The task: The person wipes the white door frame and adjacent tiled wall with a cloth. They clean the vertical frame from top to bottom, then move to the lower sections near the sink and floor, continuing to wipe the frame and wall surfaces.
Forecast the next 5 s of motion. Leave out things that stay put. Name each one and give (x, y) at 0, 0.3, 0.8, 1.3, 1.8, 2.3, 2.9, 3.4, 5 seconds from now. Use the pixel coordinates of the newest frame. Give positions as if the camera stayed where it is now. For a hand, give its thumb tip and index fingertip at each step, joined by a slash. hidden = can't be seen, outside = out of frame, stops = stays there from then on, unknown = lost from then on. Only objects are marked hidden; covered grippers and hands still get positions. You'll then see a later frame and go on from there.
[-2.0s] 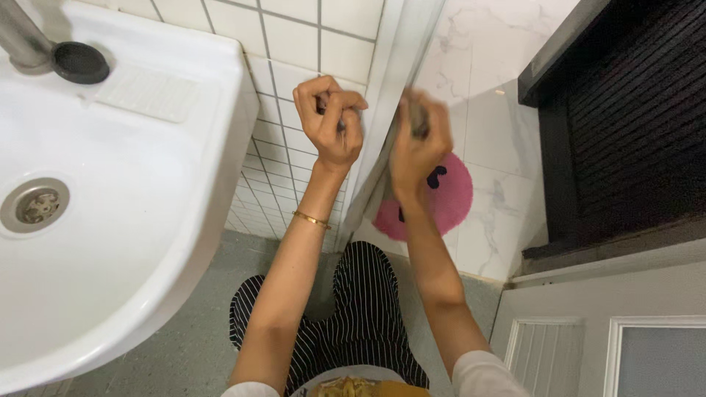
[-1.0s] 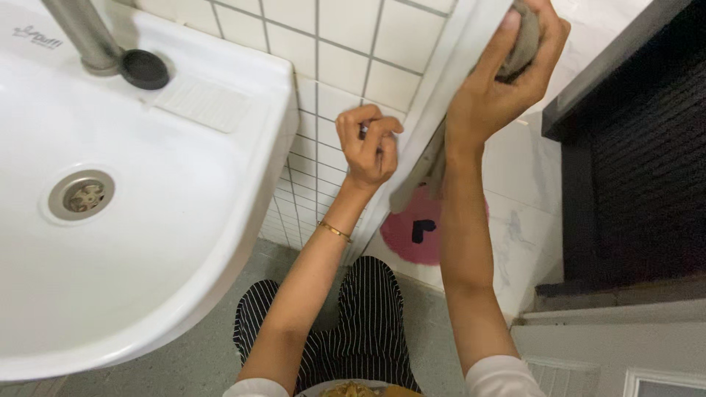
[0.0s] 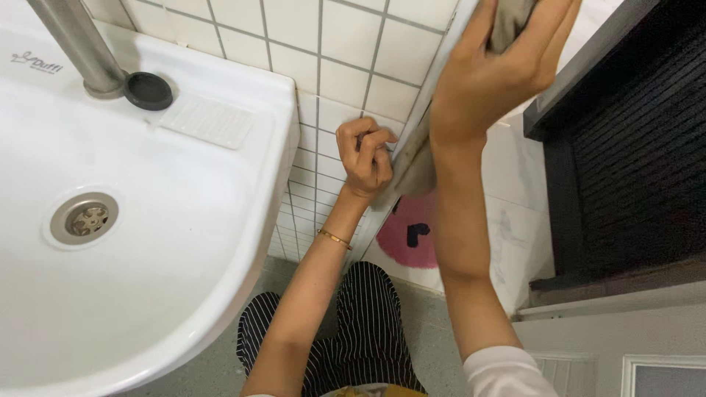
grey-brown cleaning cloth: (507, 24) (419, 147) (434, 115) (449, 91) (437, 109) (436, 113) (386, 198) (415, 140) (382, 164)
left hand: (379, 142)/(390, 135) (377, 138)/(387, 132) (371, 134)/(385, 129) (362, 150)/(376, 146) (355, 160)/(370, 158) (355, 170)/(369, 167) (349, 184)/(361, 182) (343, 190)/(357, 190) (289, 191)/(304, 188)
right hand: (491, 3)/(507, 20) (413, 144)/(428, 117) (488, 52)/(513, 16) (460, 96)/(473, 57) (455, 106)/(473, 69) (485, 62)/(512, 29) (400, 191)/(401, 174) (425, 121)/(431, 101) (399, 112)/(396, 99)

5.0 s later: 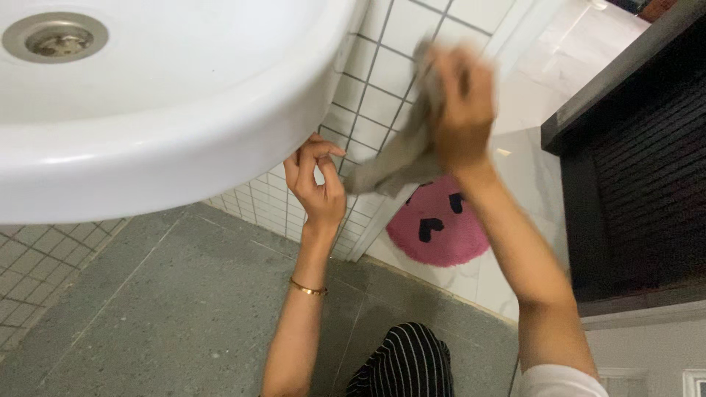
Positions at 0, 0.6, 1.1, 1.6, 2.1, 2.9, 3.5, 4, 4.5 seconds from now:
grey-brown cleaning cloth: (417, 135) (442, 101) (416, 163) (384, 190) (407, 169) (416, 160) (402, 222) stops
left hand: (322, 154)/(338, 152) (345, 162)/(360, 160) (346, 162)/(362, 162) (338, 160)/(355, 161) (340, 160)/(358, 162) (356, 165)/(365, 162) (416, 143)/(376, 137) stops
right hand: (438, 82)/(439, 64) (499, 42)/(502, 9) (445, 110)/(449, 91) (404, 172)/(406, 158) (427, 146)/(429, 134) (430, 140)/(437, 132) (391, 215)/(395, 206) (386, 215)/(394, 206) (383, 215)/(392, 204)

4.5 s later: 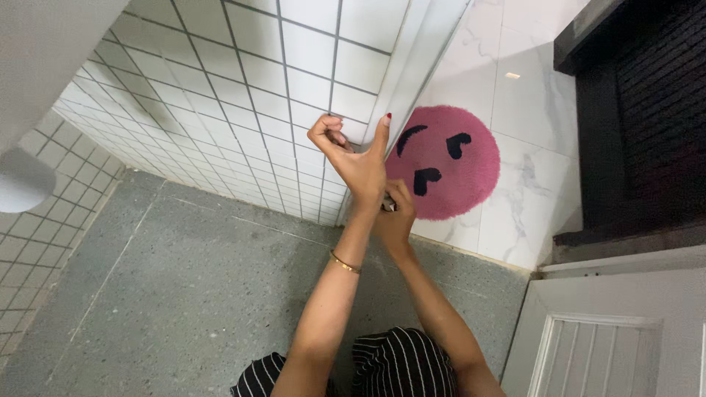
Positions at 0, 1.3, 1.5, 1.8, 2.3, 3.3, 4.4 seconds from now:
grey-brown cleaning cloth: (388, 203) (372, 167) (371, 170) (367, 180) (382, 130) (394, 125) (393, 124)
left hand: (388, 119)/(342, 118) (341, 118)/(322, 111) (339, 118)/(320, 110) (337, 121)/(319, 114) (307, 129)/(301, 119) (300, 137)/(292, 127) (308, 161)/(305, 157)
right hand: (367, 194)/(377, 181) (385, 122)/(391, 108) (384, 124)/(387, 115) (379, 128)/(386, 119) (381, 125)/(397, 116) (390, 113)/(394, 106) (393, 120)/(408, 102)

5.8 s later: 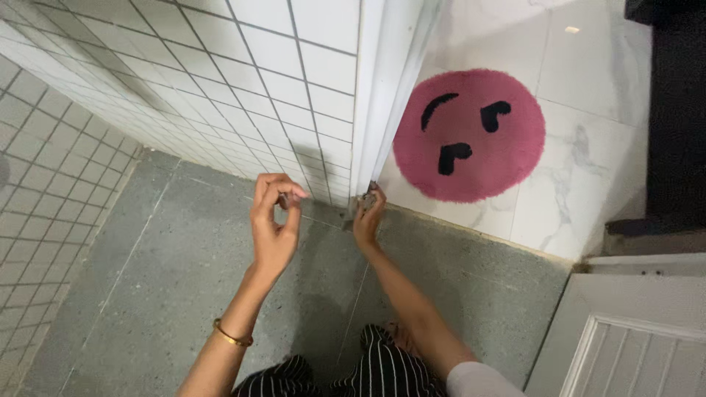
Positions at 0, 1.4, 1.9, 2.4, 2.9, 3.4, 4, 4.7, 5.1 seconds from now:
grey-brown cleaning cloth: (365, 203) (354, 189) (350, 189) (343, 182) (348, 197) (331, 168) (369, 221) outside (399, 156)
left hand: (297, 196)/(304, 194) (297, 223)/(301, 216) (290, 220)/(294, 215) (288, 219)/(293, 214) (272, 224)/(278, 219) (271, 219)/(277, 218) (277, 214)/(287, 210) (363, 152)/(380, 152) (373, 141)/(390, 140)
right hand: (361, 198)/(373, 189) (355, 200)/(346, 191) (357, 185)/(354, 177) (350, 194)/(337, 189) (342, 213)/(335, 207) (318, 183)/(317, 177) (368, 222)/(358, 207) outside (397, 151)/(402, 136)

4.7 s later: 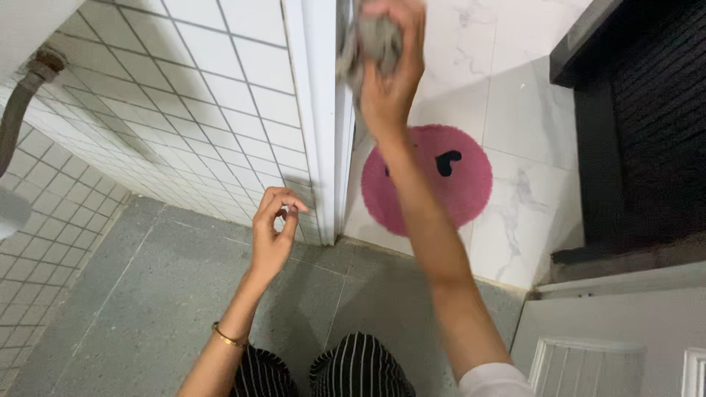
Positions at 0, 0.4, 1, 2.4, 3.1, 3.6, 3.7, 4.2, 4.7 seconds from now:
grey-brown cleaning cloth: (371, 46) (345, 200) (348, 174) hidden hidden hidden hidden hidden hidden
left hand: (295, 209)/(303, 209) (295, 204)/(303, 204) (234, 146)/(252, 164) unknown
right hand: (367, 54)/(374, 28) (344, 196)/(345, 185) (343, 169)/(343, 154) unknown

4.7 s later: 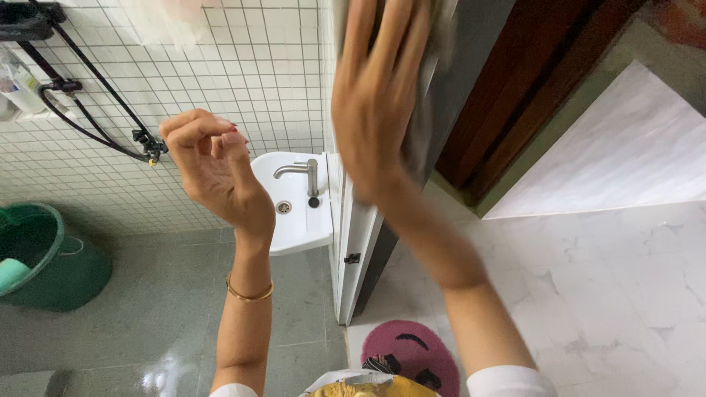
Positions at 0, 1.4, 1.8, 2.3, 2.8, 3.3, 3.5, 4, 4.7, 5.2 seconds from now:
grey-brown cleaning cloth: (425, 66) (331, 10) (386, 32) (358, 17) (361, 38) (365, 58) (370, 129) (362, 235) (346, 259) (307, 245)
left hand: (232, 128)/(231, 135) (305, 225)/(313, 224) (299, 224)/(308, 222) (311, 215)/(324, 209) (298, 223)/(312, 220) (299, 255)/(309, 251) (302, 273)/(315, 270) (321, 296)/(329, 292) (336, 281)/(321, 273) (315, 246)/(304, 246)
right hand: (356, 35)/outside (329, 28)/outside (307, 9)/outside outside unknown

